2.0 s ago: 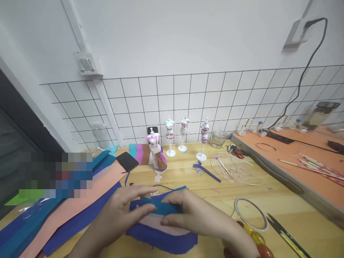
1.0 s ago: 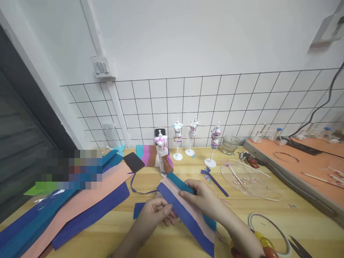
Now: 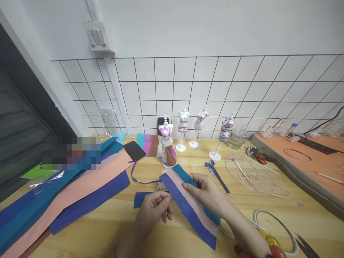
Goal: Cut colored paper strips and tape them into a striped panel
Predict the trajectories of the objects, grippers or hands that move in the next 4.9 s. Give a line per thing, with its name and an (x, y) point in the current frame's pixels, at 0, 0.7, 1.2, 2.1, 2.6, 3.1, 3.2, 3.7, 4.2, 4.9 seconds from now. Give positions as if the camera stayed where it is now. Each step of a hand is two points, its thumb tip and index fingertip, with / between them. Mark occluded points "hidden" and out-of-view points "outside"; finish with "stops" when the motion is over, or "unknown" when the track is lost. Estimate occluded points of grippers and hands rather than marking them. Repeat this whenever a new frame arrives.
teal, pink and blue striped paper panel: (189, 203) (190, 203) (189, 204) (166, 229) (162, 229) (167, 239) (168, 241) (170, 239) stops
black and yellow thread snips: (307, 248) (307, 248) (307, 248) (307, 248) (278, 234) (251, 221) (217, 217) (196, 219) (197, 219) (194, 222)
left hand: (173, 196)/(172, 204) (173, 197)/(172, 204) (160, 184)/(167, 192) (161, 184)/(161, 179) (162, 185)/(164, 182) (183, 218)/(182, 220) (184, 220)/(181, 224) (185, 216)/(184, 221) (185, 216)/(183, 221) (187, 217)/(181, 227)
right hand: (182, 183)/(186, 190) (182, 183)/(187, 190) (181, 186)/(185, 192) (193, 202)/(191, 205) unknown

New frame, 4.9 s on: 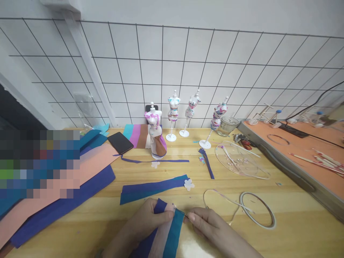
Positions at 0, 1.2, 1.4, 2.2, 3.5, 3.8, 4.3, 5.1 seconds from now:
teal, pink and blue striped paper panel: (161, 238) (161, 239) (161, 239) (162, 241) (165, 244) (166, 245) (167, 247) (164, 245)
black and yellow thread snips: (184, 214) (184, 214) (183, 214) (181, 215) (179, 215) (179, 214) (177, 214) (183, 204)
left hand: (177, 211)/(171, 221) (177, 210)/(172, 219) (177, 212)/(172, 221) (178, 218)/(174, 228) (179, 218)/(168, 226) (179, 216)/(167, 226) (181, 221)/(166, 228) (180, 214)/(178, 225)
right hand: (187, 213)/(197, 233) (185, 213)/(196, 231) (185, 214)/(195, 233) (183, 214)/(192, 232) (180, 212)/(187, 234) (180, 212)/(189, 233) (179, 214)/(188, 232) (185, 204)/(193, 226)

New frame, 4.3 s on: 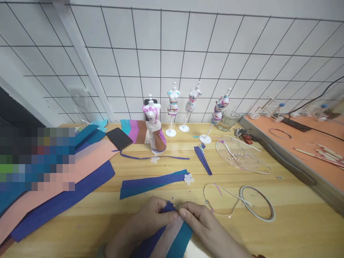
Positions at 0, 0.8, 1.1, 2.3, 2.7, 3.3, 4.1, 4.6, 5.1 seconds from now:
teal, pink and blue striped paper panel: (166, 240) (164, 238) (159, 227) (166, 207) (163, 194) (178, 235) (171, 225) (167, 230) (167, 229)
black and yellow thread snips: (177, 209) (183, 199) (190, 202) (197, 200) (206, 190) (210, 191) (203, 193) (196, 200) (186, 203)
left hand: (180, 215)/(166, 222) (180, 208)/(178, 219) (164, 183)/(166, 184) (140, 171)/(143, 167) (136, 172)/(137, 166) (143, 177)/(156, 190) (181, 206)/(187, 201) (186, 207)/(183, 216) (180, 203)/(179, 209)
right hand: (178, 208)/(188, 226) (185, 199)/(193, 219) (182, 208)/(176, 205) (187, 216)/(181, 193) (195, 201)/(191, 186) (202, 205)/(197, 191) (190, 204)/(190, 195) (185, 207)/(183, 198) (189, 201)/(193, 224)

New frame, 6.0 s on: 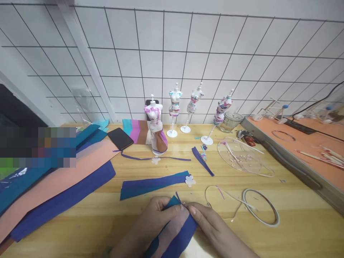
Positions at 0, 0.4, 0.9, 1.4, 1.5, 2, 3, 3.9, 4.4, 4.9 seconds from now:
black and yellow thread snips: (187, 206) (185, 206) (185, 207) (184, 207) (184, 207) (193, 200) (190, 207) stops
left hand: (183, 207)/(184, 217) (184, 207)/(183, 216) (184, 207)/(184, 217) (186, 210)/(181, 223) (186, 211)/(183, 224) (179, 200)/(179, 209) stops
right hand: (188, 206)/(184, 224) (187, 205)/(190, 225) (187, 206)/(188, 224) (186, 207)/(192, 228) (186, 206)/(191, 228) (195, 194)/(186, 209) (193, 205)/(184, 222) (192, 207)/(187, 229) (191, 204)/(187, 228) (191, 205)/(191, 229)

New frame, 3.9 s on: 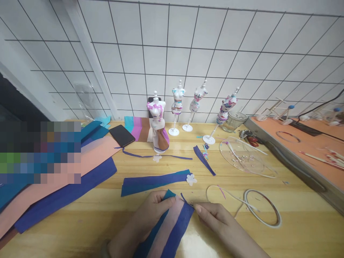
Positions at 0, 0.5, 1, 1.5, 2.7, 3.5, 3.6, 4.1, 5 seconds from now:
teal, pink and blue striped paper panel: (165, 231) (165, 231) (165, 231) (166, 231) (167, 230) (171, 235) stops
left hand: (181, 197)/(181, 208) (181, 198)/(181, 209) (181, 197)/(182, 208) (181, 197)/(182, 209) (178, 200)/(178, 204) (186, 209)/(185, 217) (187, 209)/(184, 217) (187, 208)/(182, 219) (187, 207)/(187, 215)
right hand: (194, 206)/(188, 227) (192, 203)/(188, 226) (192, 204)/(192, 227) (195, 199)/(189, 215) (196, 205)/(194, 224) (192, 207)/(189, 227) (192, 207)/(188, 227) (191, 206)/(187, 225) (190, 204)/(193, 225)

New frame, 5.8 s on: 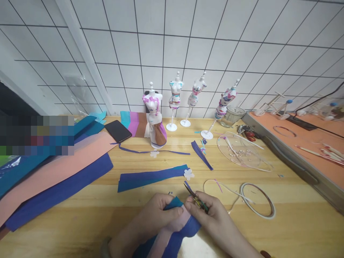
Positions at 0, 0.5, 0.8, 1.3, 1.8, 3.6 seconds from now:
teal, pink and blue striped paper panel: (168, 233) (168, 233) (169, 233) (169, 232) (169, 231) (152, 208)
black and yellow thread snips: (199, 201) (198, 202) (202, 197) (203, 195) (232, 170) (236, 183)
left hand: (186, 211)/(173, 219) (186, 209)/(173, 218) (184, 209)/(173, 218) (183, 208)/(173, 216) (182, 212)/(184, 207) (133, 193)/(135, 181)
right hand: (183, 202)/(187, 210) (184, 205)/(188, 211) (188, 198)/(196, 210) (193, 195)/(197, 206) (228, 174)/(228, 165) (211, 181)/(202, 174)

